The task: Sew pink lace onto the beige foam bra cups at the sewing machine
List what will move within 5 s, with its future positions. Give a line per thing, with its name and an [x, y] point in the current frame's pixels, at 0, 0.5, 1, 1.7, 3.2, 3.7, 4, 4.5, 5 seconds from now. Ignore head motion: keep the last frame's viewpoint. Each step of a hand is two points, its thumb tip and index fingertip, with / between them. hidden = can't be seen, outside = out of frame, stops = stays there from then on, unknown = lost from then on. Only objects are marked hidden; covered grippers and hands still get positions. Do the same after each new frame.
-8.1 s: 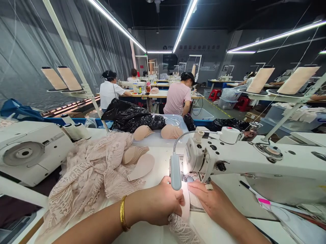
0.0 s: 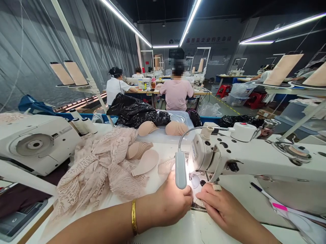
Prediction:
lace-covered beige bra cup: [171, 169] [170, 161] [171, 154] stops
pink lace piece: hidden hidden hidden [166, 242] [172, 238] outside outside [161, 233] [164, 230]
beige foam bra cup: [146, 162] [146, 162] [146, 162] [146, 162] [146, 162] [146, 162] [146, 162] [148, 163] [154, 181]
left hand: [186, 202]/[187, 208] [188, 185]/[187, 192] [182, 204]/[180, 207] outside [163, 227]/[164, 228] outside outside [152, 160]/[159, 159] unknown
right hand: [206, 198]/[200, 205] [202, 191]/[193, 188] [201, 192]/[193, 190] [190, 224]/[177, 221] [176, 226]/[174, 219] [175, 226]/[174, 236] [187, 208]/[191, 227] [183, 195]/[185, 203] [186, 189]/[185, 199]

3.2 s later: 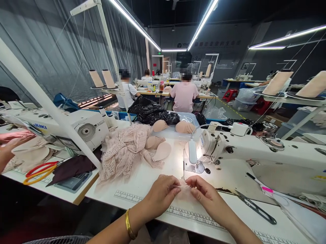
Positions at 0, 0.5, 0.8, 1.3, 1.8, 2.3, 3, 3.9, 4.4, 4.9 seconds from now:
pink lace piece: [185, 195] [187, 200] [183, 212] [177, 193] [179, 191] [181, 198] [182, 168] [178, 163] stops
beige foam bra cup: [162, 151] [162, 151] [162, 151] [163, 151] [170, 163] [180, 180] [185, 165] [190, 173] stops
left hand: [179, 188]/[179, 189] [187, 196]/[182, 197] [178, 199]/[168, 200] [167, 149]/[172, 149] unknown
right hand: [189, 185]/[186, 186] [189, 183]/[187, 193] [197, 174]/[199, 187] [193, 169]/[194, 178] [195, 166]/[193, 175] [192, 173]/[191, 174] [199, 176]/[192, 172] [207, 178]/[197, 179] [208, 180]/[197, 179] [206, 178]/[196, 178]

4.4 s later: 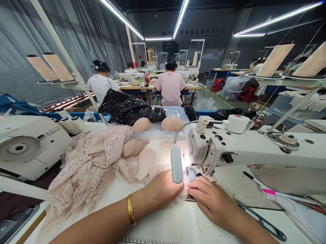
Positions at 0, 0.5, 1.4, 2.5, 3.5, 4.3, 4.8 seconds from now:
pink lace piece: [162, 176] [162, 175] [166, 171] [173, 186] outside outside [180, 237]
beige foam bra cup: [178, 189] [178, 189] [179, 185] [176, 194] outside outside outside
left hand: [178, 187]/[175, 194] [183, 185]/[179, 191] [184, 178]/[183, 182] [176, 182]/[179, 187] outside/[172, 229] [161, 238]/[172, 219] [170, 226]/[179, 209]
right hand: [200, 194]/[186, 196] [197, 193]/[185, 195] [198, 186]/[187, 186] [190, 189]/[186, 186] unknown

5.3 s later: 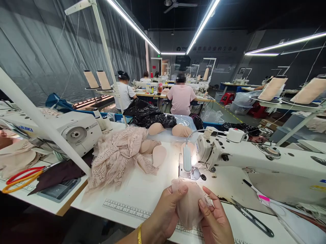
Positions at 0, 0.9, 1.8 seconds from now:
pink lace piece: [190, 203] [197, 212] [203, 201]
beige foam bra cup: [189, 206] [193, 199] [196, 191]
left hand: [189, 185]/[192, 185] [180, 216]/[182, 216] [191, 201]/[196, 205]
right hand: [202, 198]/[203, 187] [196, 184]/[194, 192] [205, 180]/[195, 180]

